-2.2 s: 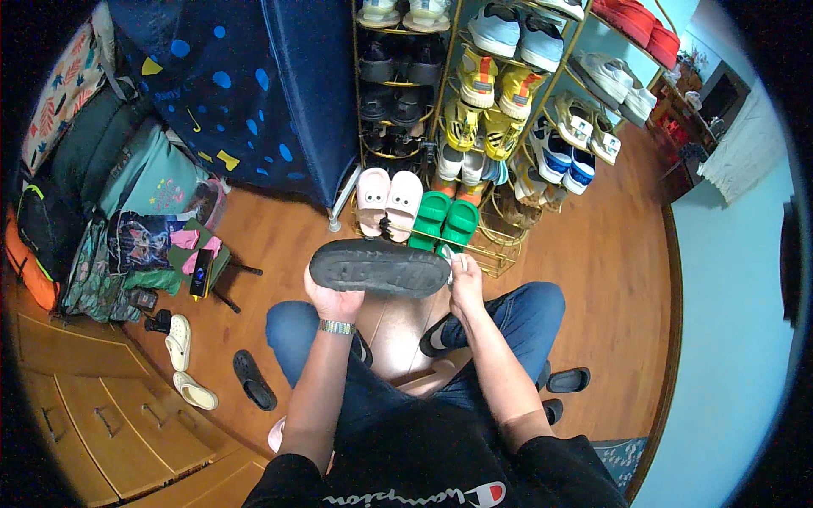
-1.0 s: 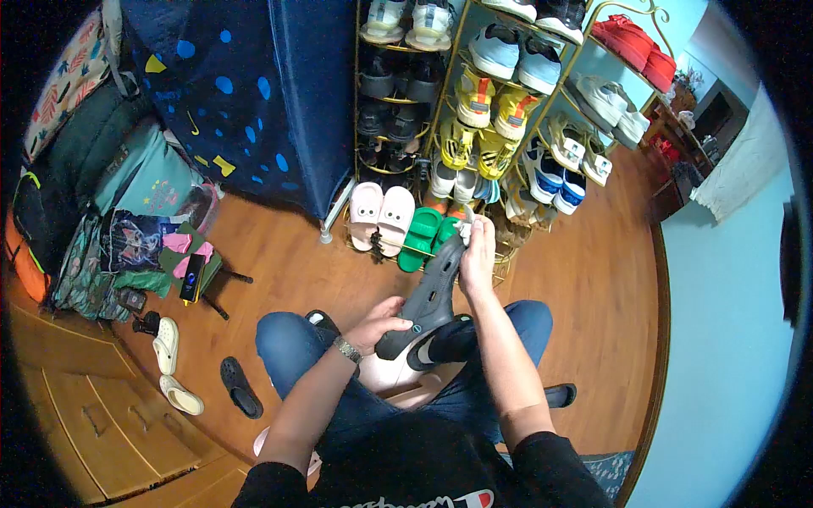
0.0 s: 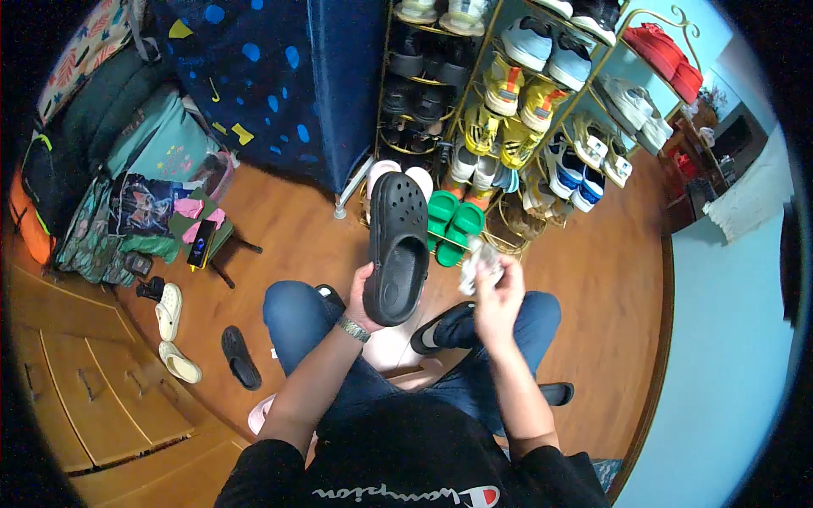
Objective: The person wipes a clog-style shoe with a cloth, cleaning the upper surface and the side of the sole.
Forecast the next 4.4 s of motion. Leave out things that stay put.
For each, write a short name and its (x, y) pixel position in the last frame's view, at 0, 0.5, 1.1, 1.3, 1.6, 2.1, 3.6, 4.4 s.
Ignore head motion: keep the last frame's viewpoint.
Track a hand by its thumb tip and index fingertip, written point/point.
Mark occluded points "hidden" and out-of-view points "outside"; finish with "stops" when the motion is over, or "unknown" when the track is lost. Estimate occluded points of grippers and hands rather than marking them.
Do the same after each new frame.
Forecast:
black clog: (398, 249) (415, 252) (394, 246) (395, 248) (391, 252) (393, 247) (390, 248) (348, 238)
white wiping cloth: (480, 264) (440, 276) (399, 287) (406, 289) (410, 277) (408, 289) hidden (368, 264)
left hand: (369, 261)/(412, 259) (398, 270)/(417, 270) (376, 261)/(401, 264) (378, 261)/(408, 263) (368, 259)/(404, 256) (370, 260)/(403, 258) (374, 266)/(408, 264) (338, 259)/(365, 247)
right hand: (482, 264)/(485, 258) (422, 288)/(423, 283) (405, 304)/(399, 300) (411, 291)/(408, 282) (422, 275)/(417, 265) (414, 312)/(422, 273) (398, 259)/(399, 254) (366, 273)/(367, 256)

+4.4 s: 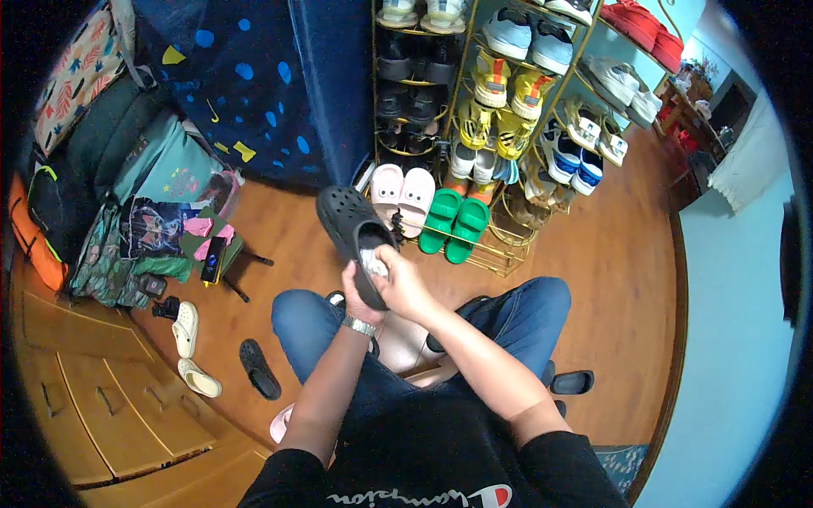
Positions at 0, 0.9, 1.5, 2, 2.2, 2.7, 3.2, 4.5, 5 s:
black clog: (354, 241) (391, 248) (394, 253) (401, 255) (401, 258) (416, 267) (416, 271) (395, 293) (403, 300)
white wiping cloth: (375, 263) (393, 301) (403, 305) (410, 308) (466, 258) (476, 244) hidden hidden hidden
left hand: (346, 262)/(372, 249) (373, 257)/(405, 256) (389, 263)/(413, 260) (389, 262)/(416, 264) (376, 258)/(415, 262) (396, 270)/(428, 273) (405, 285)/(405, 266) (365, 243)/(395, 244) (373, 250)/(402, 253)
right hand: (374, 271)/(373, 255) (411, 311)/(408, 307) (412, 268)/(413, 267) (421, 307)/(413, 304) (463, 262)/(462, 254) (477, 260)/(477, 248) (412, 293)/(409, 267) (386, 305)/(377, 279) (384, 302)/(378, 281)

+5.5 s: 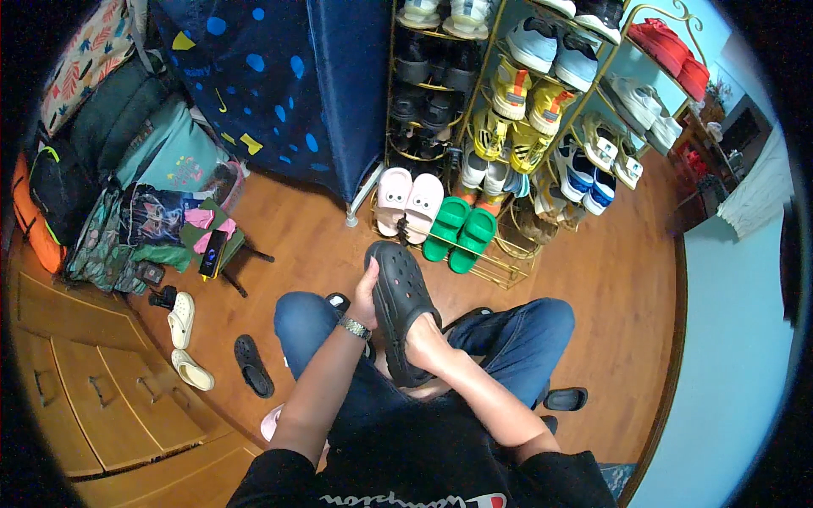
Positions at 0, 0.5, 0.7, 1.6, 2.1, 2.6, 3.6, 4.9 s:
black clog: (401, 310) (405, 312) (404, 315) (397, 314) (391, 313) (395, 312) (372, 295) (430, 299)
left hand: (370, 258)/(405, 258) (376, 261)/(407, 264) (380, 261)/(407, 266) (374, 258)/(400, 263) (365, 258)/(392, 262) (372, 261)/(399, 265) (355, 245)/(372, 247) (276, 378)/(275, 373)
right hand: (394, 329)/(386, 302) (401, 293)/(391, 287) (385, 315)/(379, 293) (386, 315)/(377, 291) (388, 328)/(377, 299) (379, 311)/(376, 289) (413, 348)/(400, 342) (453, 297)/(444, 302)

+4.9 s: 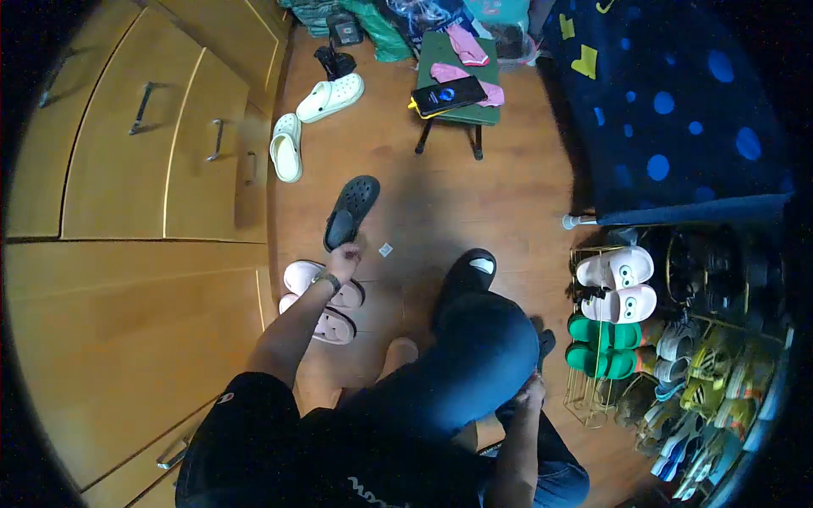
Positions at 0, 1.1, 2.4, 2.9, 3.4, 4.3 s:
white wiping cloth: hidden (536, 383) (531, 496) (439, 478) (451, 492) (562, 462)
small white paper scrap: (385, 250) (407, 252) (554, 474) hidden hidden hidden
left hand: (356, 255)/(361, 250) (404, 256)/(402, 249) (554, 484)/(564, 480) (601, 266)/(604, 254) (370, 265)/(370, 267) (347, 210)/(339, 212)
right hand: (537, 371)/(529, 365) (546, 384)/(542, 380) (549, 495)/(550, 493) (440, 482)/(437, 484) (468, 495)/(467, 490) (577, 462)/(584, 458)

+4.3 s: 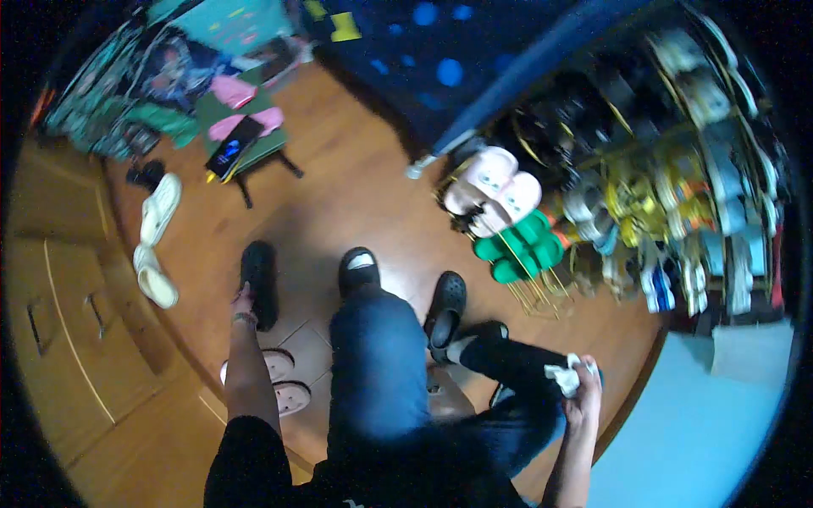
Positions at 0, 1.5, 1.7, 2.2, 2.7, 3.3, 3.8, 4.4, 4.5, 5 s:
black clog: (259, 283) (530, 319) (526, 322) (495, 307) (495, 312) (506, 311) (523, 313) (538, 314) (528, 320) (531, 308)
white wiping cloth: (564, 375) (574, 319) (584, 319) (528, 318) (552, 319) (565, 309) (563, 323) (526, 316) (576, 310) (522, 312)
left hand: (247, 284)/(244, 290) (538, 336)/(546, 325) (535, 346)/(538, 341) (511, 334)/(512, 329) (515, 336)/(522, 326) (519, 327)/(525, 317) (523, 334)/(533, 315) (517, 320)/(545, 313) (527, 298)/(553, 306) (508, 286)/(546, 306)
right hand: (577, 366)/(583, 358) (569, 330)/(589, 314) (582, 323)/(589, 316) (521, 348)/(523, 333) (544, 330)/(551, 321) (551, 328)/(556, 324) (578, 314)/(578, 308) (523, 341)/(526, 331) (569, 325)/(575, 316) (517, 336)/(522, 322)

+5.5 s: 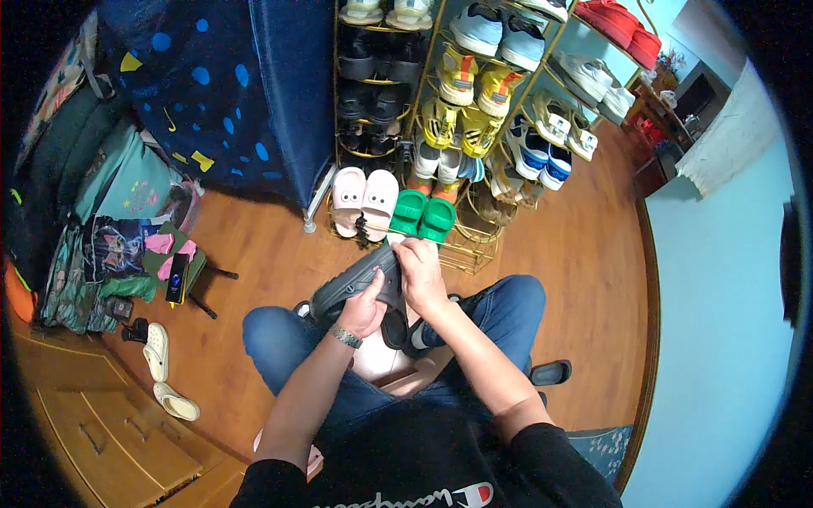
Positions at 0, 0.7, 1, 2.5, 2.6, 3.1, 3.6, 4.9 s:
black clog: (363, 281) (373, 259) (376, 259) (377, 271) (365, 272) (363, 284) (366, 282) (370, 261)
white wiping cloth: (396, 239) (362, 285) (366, 279) (425, 230) (416, 232) hidden hidden (387, 256)
left hand: (382, 272)/(390, 260) (348, 256)/(382, 249) (347, 255)/(384, 246) (406, 287)/(403, 260) (395, 282)/(393, 260) (399, 286)/(398, 270) (397, 285)/(396, 270) (351, 255)/(376, 245)
right hand: (405, 262)/(397, 247) (382, 294)/(375, 283) (385, 295)/(375, 285) (434, 228)/(429, 231) (414, 232)/(419, 232) (388, 240)/(401, 242) (404, 228)/(412, 240) (387, 276)/(385, 253)

